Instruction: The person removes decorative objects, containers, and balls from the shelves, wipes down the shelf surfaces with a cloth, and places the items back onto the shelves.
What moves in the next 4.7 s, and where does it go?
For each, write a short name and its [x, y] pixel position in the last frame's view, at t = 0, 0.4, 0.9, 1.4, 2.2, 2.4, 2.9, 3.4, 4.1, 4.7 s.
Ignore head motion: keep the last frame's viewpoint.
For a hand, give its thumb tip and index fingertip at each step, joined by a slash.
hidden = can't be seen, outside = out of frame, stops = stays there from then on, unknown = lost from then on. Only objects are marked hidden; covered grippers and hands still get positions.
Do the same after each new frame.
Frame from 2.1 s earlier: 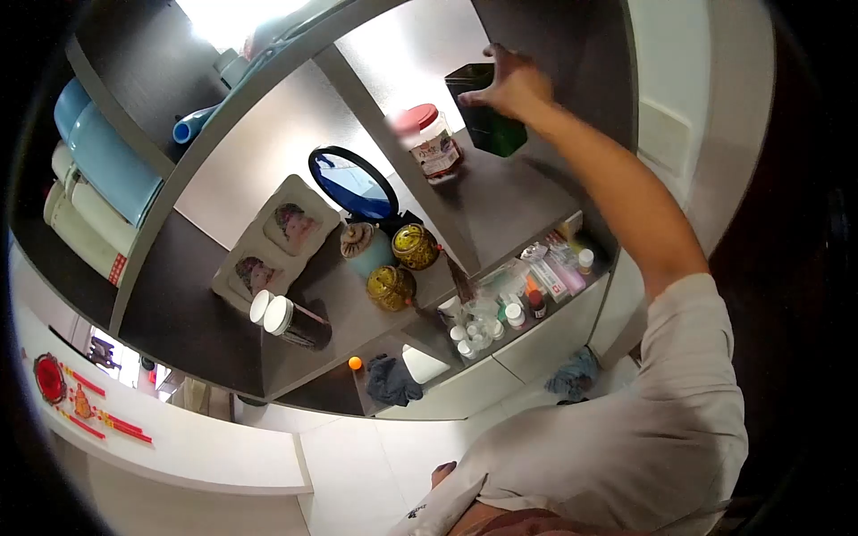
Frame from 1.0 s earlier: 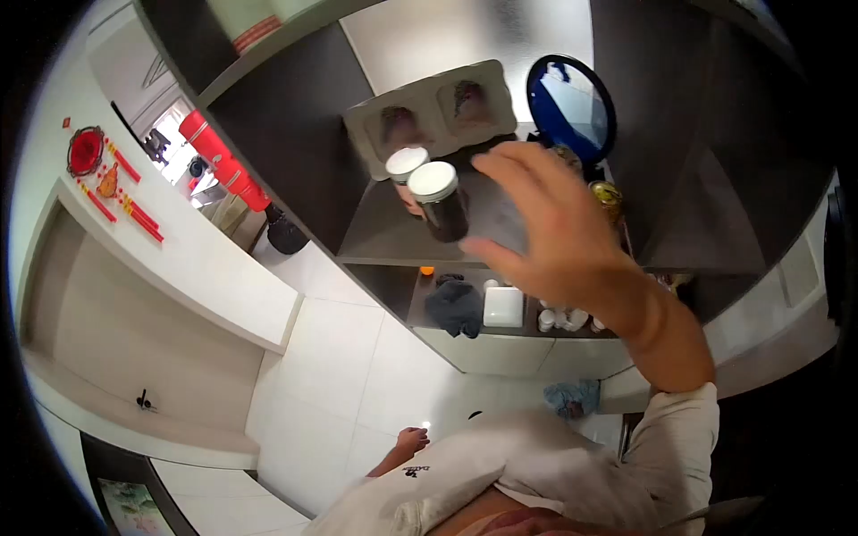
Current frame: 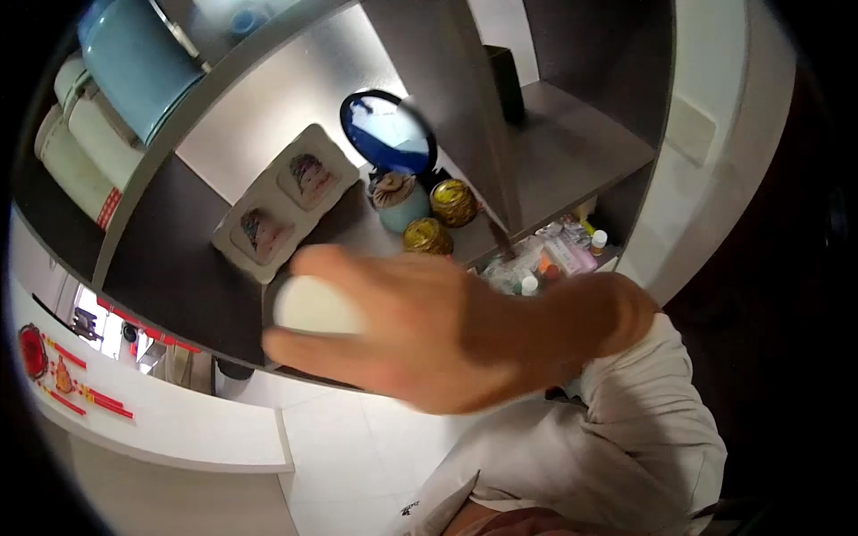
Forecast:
pair of white-lidded jars: [316, 311] [569, 78] [526, 73] [546, 74] stops
pair of yellow ceramic jars with tassels: [441, 220] [441, 220] [441, 220] [441, 220] [429, 234] [427, 238] [428, 347] [425, 376] [572, 256] [556, 106]
left hand: [449, 458]/[447, 462] [459, 453]/[457, 458] [470, 450]/[468, 455] [460, 472]/[456, 473] [452, 482]/[450, 483] [443, 463]/[441, 464] [426, 429]/[373, 370] [408, 381]/[412, 354] [465, 424]/[464, 421] [468, 420]/[462, 414]
right hand: [336, 355]/[294, 320] [566, 56]/[553, 33] [519, 67]/[520, 53] [556, 89]/[557, 60] [414, 282]/[429, 223] [417, 285]/[428, 230] [434, 381]/[416, 347] [432, 402]/[413, 377] [536, 317]/[551, 236] [542, 130]/[560, 96]

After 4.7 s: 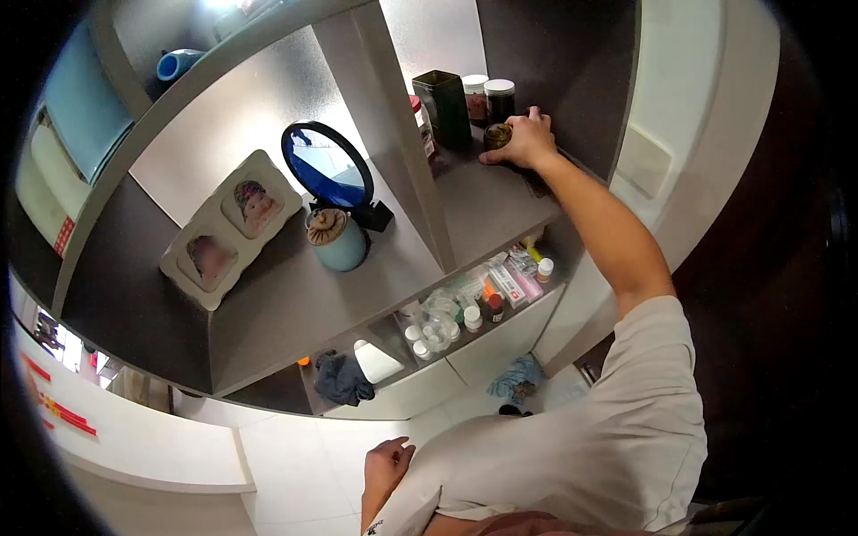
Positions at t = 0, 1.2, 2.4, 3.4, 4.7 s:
teal ceramic jar with cloth lid: hidden [324, 271] [436, 163] stops
small dark ceramic jar with tassel: [317, 224] [317, 224] [321, 223] [512, 253] [459, 157]
left hand: [412, 448]/[407, 442] [400, 454]/[394, 446] [350, 237]/[322, 218] [480, 407]/[437, 306] [421, 454]/[417, 441]
right hand: [487, 161]/[509, 125] [325, 301]/[313, 237] [445, 171]/[452, 122] [505, 297]/[510, 230] [463, 153]/[459, 150]

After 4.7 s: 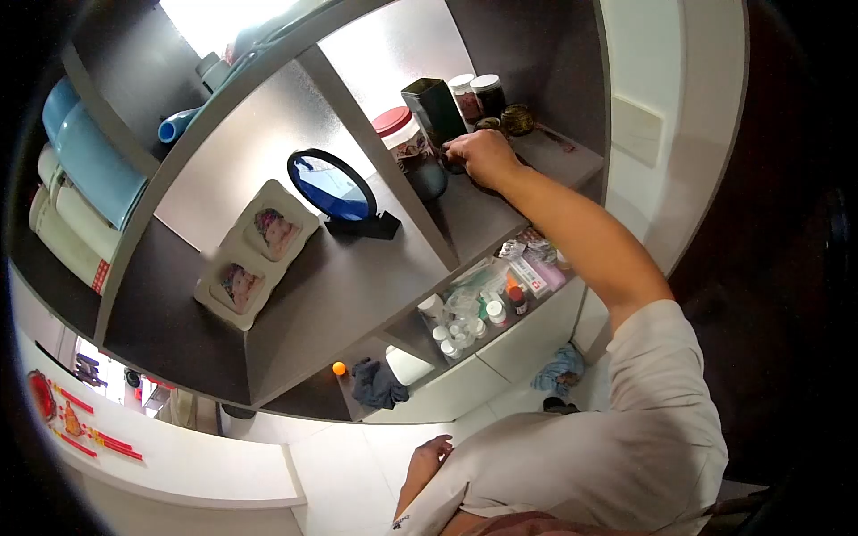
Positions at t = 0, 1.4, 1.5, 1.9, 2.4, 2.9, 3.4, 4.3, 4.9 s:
left hand: [454, 451]/[449, 438] [462, 427]/[458, 423] [461, 428]/[457, 424] [454, 437]/[451, 435] [453, 438]/[451, 434] [446, 431]/[449, 430] [471, 435]/[472, 430] [336, 478]/[370, 456] [418, 486]/[422, 486]
right hand: [457, 154]/[453, 152] [519, 179]/[518, 143] [487, 144]/[484, 111] [479, 144]/[485, 121] [505, 152]/[512, 123] [558, 344]/[565, 345] [543, 361]/[552, 358] [401, 508]/[364, 495] [486, 332]/[476, 311]

